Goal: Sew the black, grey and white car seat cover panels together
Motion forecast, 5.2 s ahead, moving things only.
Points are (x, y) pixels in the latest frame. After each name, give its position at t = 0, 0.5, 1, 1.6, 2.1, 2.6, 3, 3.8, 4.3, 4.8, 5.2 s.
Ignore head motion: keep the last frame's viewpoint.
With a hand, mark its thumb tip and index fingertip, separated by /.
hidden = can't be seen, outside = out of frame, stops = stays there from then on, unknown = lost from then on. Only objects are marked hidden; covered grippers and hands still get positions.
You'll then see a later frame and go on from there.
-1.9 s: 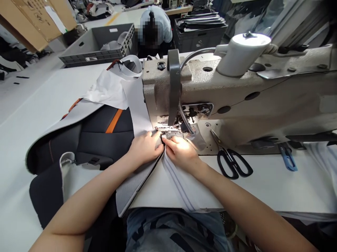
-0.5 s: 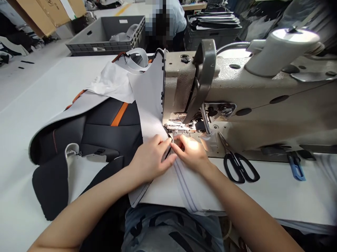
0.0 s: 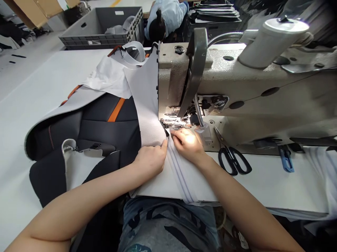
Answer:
black, grey and orange seat cover: (103, 124) (104, 120) (106, 120) (105, 120) (105, 121) (105, 119) (105, 116) (103, 115) (102, 116) (87, 126) (78, 129)
white striped fabric strip: (182, 175) (181, 173) (183, 175) (184, 174) (182, 179) (179, 177) (176, 175) (181, 179) (181, 179) (172, 193) (174, 180)
black-handled scissors: (230, 153) (230, 153) (230, 153) (230, 153) (230, 153) (230, 153) (230, 153) (230, 153) (225, 155) (202, 166) (185, 165)
left hand: (159, 155)/(165, 140) (164, 141)/(166, 132) (151, 159)/(161, 145) (166, 153)/(164, 138) (151, 157)/(154, 154) (156, 154)/(160, 143) (156, 146)/(161, 138) (155, 139)/(161, 134) (158, 138)/(159, 135) (143, 158)/(145, 153) (148, 152)/(150, 154)
right hand: (175, 136)/(170, 132) (171, 134)/(165, 131) (172, 135)/(169, 133) (172, 136)/(167, 136) (174, 140)/(171, 144) (171, 137)/(168, 132) (170, 139)/(164, 135) (189, 148)/(182, 140) (223, 158)/(226, 148) (204, 169)/(197, 150) (187, 167)/(179, 155)

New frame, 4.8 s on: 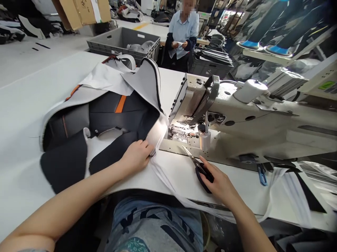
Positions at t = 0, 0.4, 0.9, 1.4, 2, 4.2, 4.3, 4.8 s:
black, grey and orange seat cover: (110, 117) (106, 117) (101, 118) (102, 118) (100, 119) (95, 140) (96, 138) (97, 137)
white striped fabric strip: (171, 189) (175, 177) (172, 173) (174, 179) (167, 184) stops
black-handled scissors: (200, 168) (186, 166) (169, 158) (168, 162) (230, 165) stops
left hand: (150, 154)/(152, 150) (158, 148)/(159, 150) (158, 146)/(158, 147) (157, 149)/(157, 151) (114, 122)/(109, 115) (137, 146)/(126, 158) stops
right hand: (202, 170)/(197, 154) (187, 168)/(182, 157) (167, 165)/(163, 153) (167, 166)/(162, 157) (210, 166)/(204, 157) unknown

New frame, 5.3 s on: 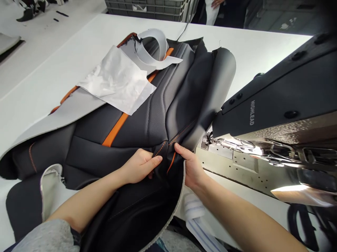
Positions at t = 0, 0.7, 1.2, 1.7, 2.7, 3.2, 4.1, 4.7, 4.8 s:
black, grey and orange seat cover: (120, 141) (111, 157) hidden hidden (80, 118) (81, 117) (88, 98) (114, 96) (126, 89)
left hand: (162, 157)/(152, 176) (58, 130)/(48, 121) unknown
right hand: (172, 144)/(162, 149) (186, 153)/(188, 130) (160, 169)/(152, 158) (159, 171)/(151, 164) (152, 145)/(145, 133) (153, 183)/(142, 169) (147, 194)/(134, 187) (136, 178)/(129, 171) (141, 174)/(136, 168)

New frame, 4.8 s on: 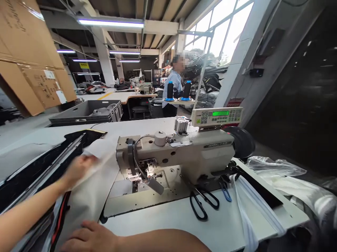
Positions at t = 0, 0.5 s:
black, grey and orange seat cover: (45, 182) (25, 204)
left hand: (92, 158)/(97, 157) outside/(74, 226)
right hand: outside (88, 251)/(71, 242)

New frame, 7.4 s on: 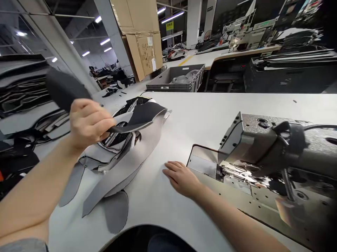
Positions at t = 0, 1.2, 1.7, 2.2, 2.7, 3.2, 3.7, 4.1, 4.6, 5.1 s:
black, grey and orange seat cover: (121, 147) (121, 147) (121, 147) (121, 147) (110, 139) (111, 141) (102, 160) (107, 172) (130, 183) (133, 159)
dark and light grey panel with U-shaped cutout: (113, 125) hidden hidden (186, 124) (188, 134) (188, 138) (163, 161) (165, 199) (175, 218) (176, 210)
right hand: (171, 175)/(163, 173) (173, 175)/(169, 176) (171, 184)/(158, 178) (170, 183)/(159, 179) (178, 178)/(166, 163) (178, 179)/(168, 166) (136, 223)/(127, 218) (169, 238)/(158, 198) outside/(147, 246) (181, 203)/(175, 192)

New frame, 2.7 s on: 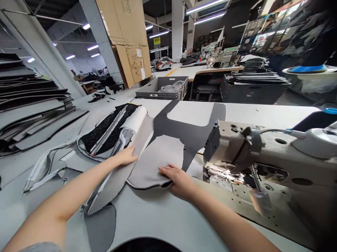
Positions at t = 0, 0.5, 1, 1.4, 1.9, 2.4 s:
black, grey and orange seat cover: (97, 147) (97, 151) (88, 174) (96, 188) (163, 221) (141, 168)
dark and light grey panel with U-shaped cutout: (176, 140) (177, 144) (154, 168) (156, 207) (166, 227) (167, 218)
left hand: (139, 155)/(137, 146) (139, 150)/(137, 140) (118, 146)/(123, 136) (124, 195)/(123, 179) (179, 178)/(181, 166) (179, 159)/(182, 143)
right hand: (168, 184)/(157, 169) (169, 185)/(158, 173) (126, 240)/(115, 235) (161, 250)/(149, 208) outside (172, 210)/(165, 199)

